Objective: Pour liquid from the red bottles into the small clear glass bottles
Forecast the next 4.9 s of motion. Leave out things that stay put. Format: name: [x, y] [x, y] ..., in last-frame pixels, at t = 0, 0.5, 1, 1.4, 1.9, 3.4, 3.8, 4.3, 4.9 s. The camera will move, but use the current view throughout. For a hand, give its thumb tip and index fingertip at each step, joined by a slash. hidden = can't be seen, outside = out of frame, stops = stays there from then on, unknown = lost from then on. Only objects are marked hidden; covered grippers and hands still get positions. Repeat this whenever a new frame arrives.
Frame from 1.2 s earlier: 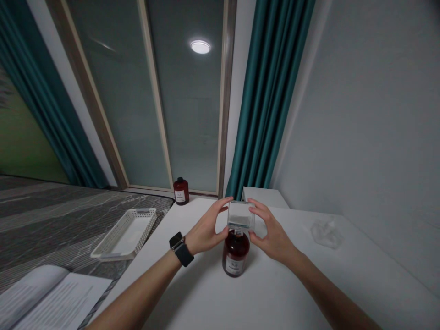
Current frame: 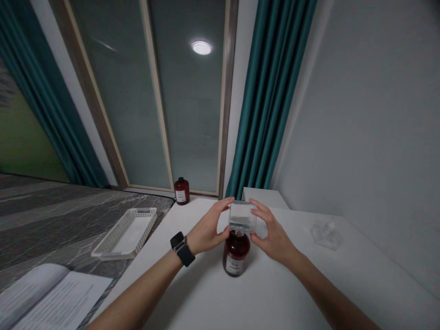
small clear square glass bottle: [242, 216] [242, 217] [242, 217] [243, 216] [243, 218] [239, 210] [235, 211] [219, 214] [212, 224]
left hand: [229, 228]/[235, 200] [230, 228]/[235, 201] [229, 227]/[235, 200] [229, 227]/[235, 201] [230, 227]/[236, 202] [227, 219]/[232, 195] [232, 221]/[230, 194] [217, 220]/[213, 204] [211, 229]/[207, 213]
right hand: [253, 229]/[250, 213] [253, 229]/[250, 214] [254, 229]/[250, 213] [253, 228]/[250, 214] [254, 228]/[250, 215] [248, 215]/[247, 199] [245, 208]/[238, 203] [251, 233]/[243, 225] [240, 250]/[243, 227]

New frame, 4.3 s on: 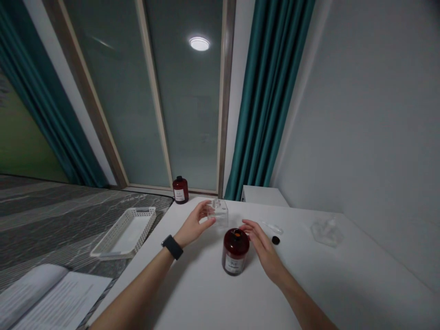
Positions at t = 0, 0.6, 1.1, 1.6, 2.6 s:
small clear square glass bottle: [218, 213] [211, 223] [215, 225] [223, 220] [236, 219]
uncapped red bottle with white label: [235, 252] [240, 248] [243, 244] [247, 249] [250, 255]
left hand: [216, 218]/[212, 203] [209, 227]/[205, 212] [214, 231]/[208, 210] [223, 233]/[231, 206] [223, 227]/[247, 217]
right hand: [250, 231]/[242, 223] [240, 248]/[242, 225] [243, 242]/[247, 221] [242, 246]/[247, 220] [240, 249]/[247, 221]

